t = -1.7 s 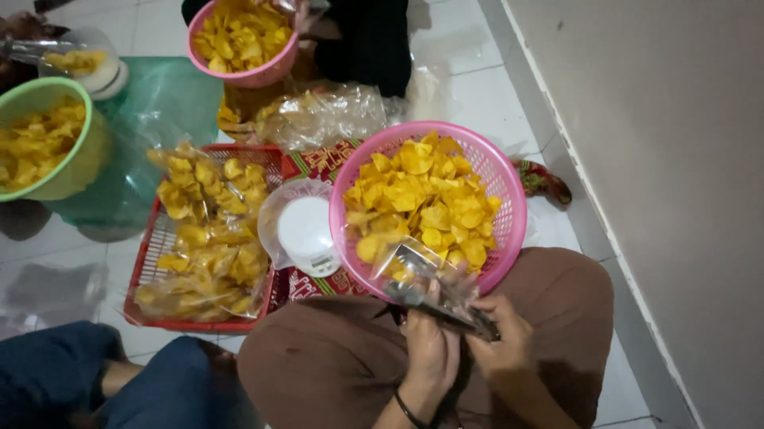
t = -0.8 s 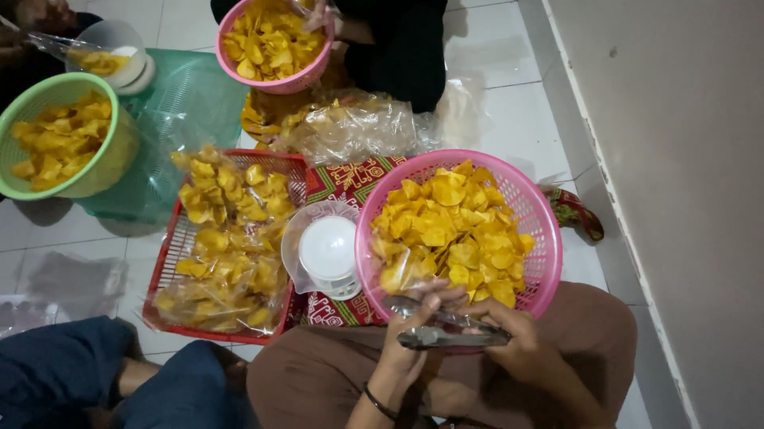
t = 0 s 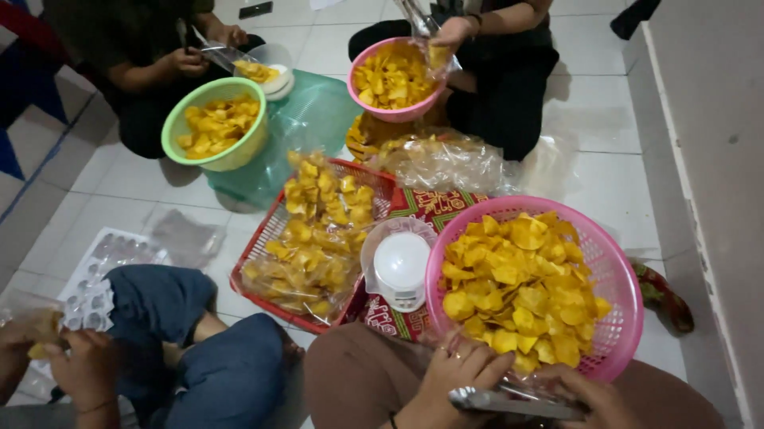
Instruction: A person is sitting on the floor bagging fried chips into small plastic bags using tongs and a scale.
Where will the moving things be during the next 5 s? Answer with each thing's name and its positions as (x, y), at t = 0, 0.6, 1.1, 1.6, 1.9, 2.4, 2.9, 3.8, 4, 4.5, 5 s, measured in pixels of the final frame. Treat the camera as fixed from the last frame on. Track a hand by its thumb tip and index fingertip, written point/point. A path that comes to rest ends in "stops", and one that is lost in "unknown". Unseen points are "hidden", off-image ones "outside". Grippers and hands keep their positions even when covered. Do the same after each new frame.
metal tongs: (519, 403) (594, 356) (592, 337) (562, 335) (557, 332) (567, 333) (551, 351) (613, 373) (640, 378) (629, 380) (632, 376)
small clear plastic bag: (483, 361) (435, 324) (442, 328) (444, 328) (440, 329) (437, 338) (437, 341) (430, 342) (426, 339) (443, 330) (448, 329)
left hand: (506, 390)/(510, 354) (430, 325)/(416, 299) (429, 324)/(417, 302) (434, 326)/(422, 301) (431, 325)/(420, 304) (431, 332)/(415, 307) (427, 337)/(410, 311) (419, 338)/(403, 309) (418, 334)/(401, 307) (434, 328)/(416, 298) (439, 327)/(424, 300)
right hand: (546, 426)/(540, 384) (602, 389)/(610, 387) (596, 348)/(622, 320) (539, 350)/(549, 303) (522, 345)/(561, 298) (534, 339)/(563, 296) (520, 347)/(528, 316) (569, 385)/(602, 330) (590, 374)/(619, 337) (587, 382)/(606, 348) (593, 366)/(604, 346)

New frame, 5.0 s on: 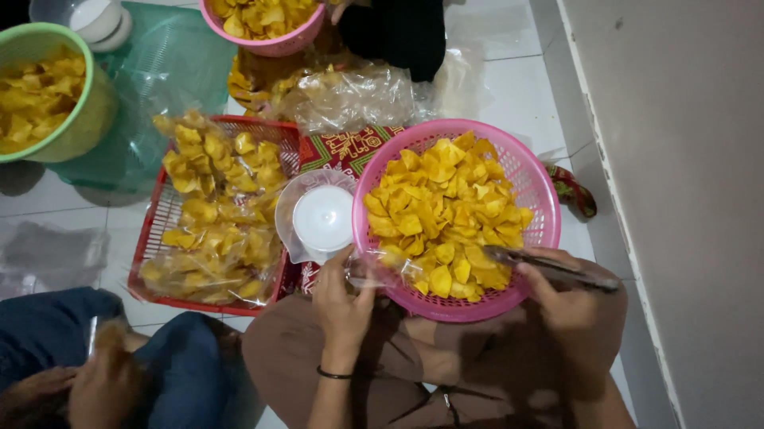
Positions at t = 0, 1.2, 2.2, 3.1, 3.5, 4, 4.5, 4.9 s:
metal tongs: (553, 269) (515, 318) (555, 292) (584, 283) (543, 269) (444, 270) (558, 264) (573, 268)
small clear plastic bag: (382, 269) (411, 281) (422, 284) (406, 277) (385, 269) (377, 266) (387, 267) (398, 268)
round yellow fried chip: hidden hidden hidden hidden hidden hidden (458, 228) (462, 247)
left hand: (373, 271)/(351, 248) (402, 283)/(380, 255) (406, 283)/(393, 265) (404, 287)/(393, 260) (381, 284)/(363, 255) (380, 288)/(356, 257) (391, 288)/(367, 253) (403, 295)/(374, 256)
right hand: (519, 269)/(526, 247) (473, 332)/(496, 283) (529, 284)/(529, 284) (561, 277)/(562, 263) (508, 288)/(531, 242) (418, 277)/(421, 251) (535, 266)/(535, 247) (555, 273)/(556, 251)

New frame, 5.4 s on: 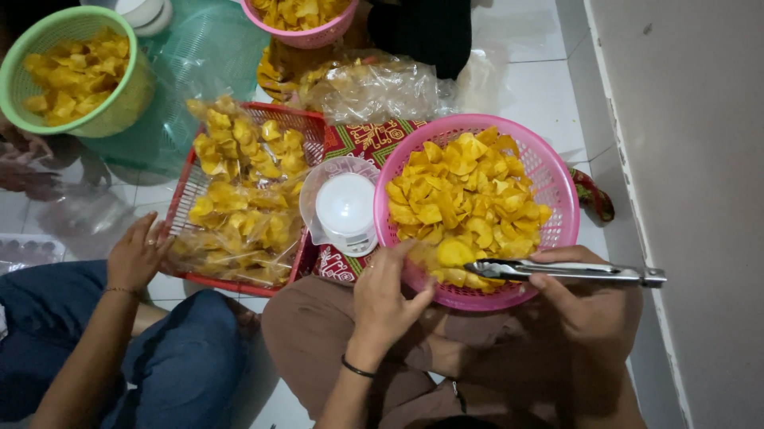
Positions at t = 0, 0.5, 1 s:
metal tongs: (565, 273) (516, 293) (508, 309)
small clear plastic bag: (424, 263) (437, 282) (445, 296)
round yellow fried chip: (456, 253) (444, 277) (443, 300)
left hand: (431, 280)/(412, 239) (444, 298)/(434, 260) (466, 300)/(448, 269)
right hand: (532, 278)/(540, 258) (488, 308)/(491, 286) (479, 336)/(483, 288)

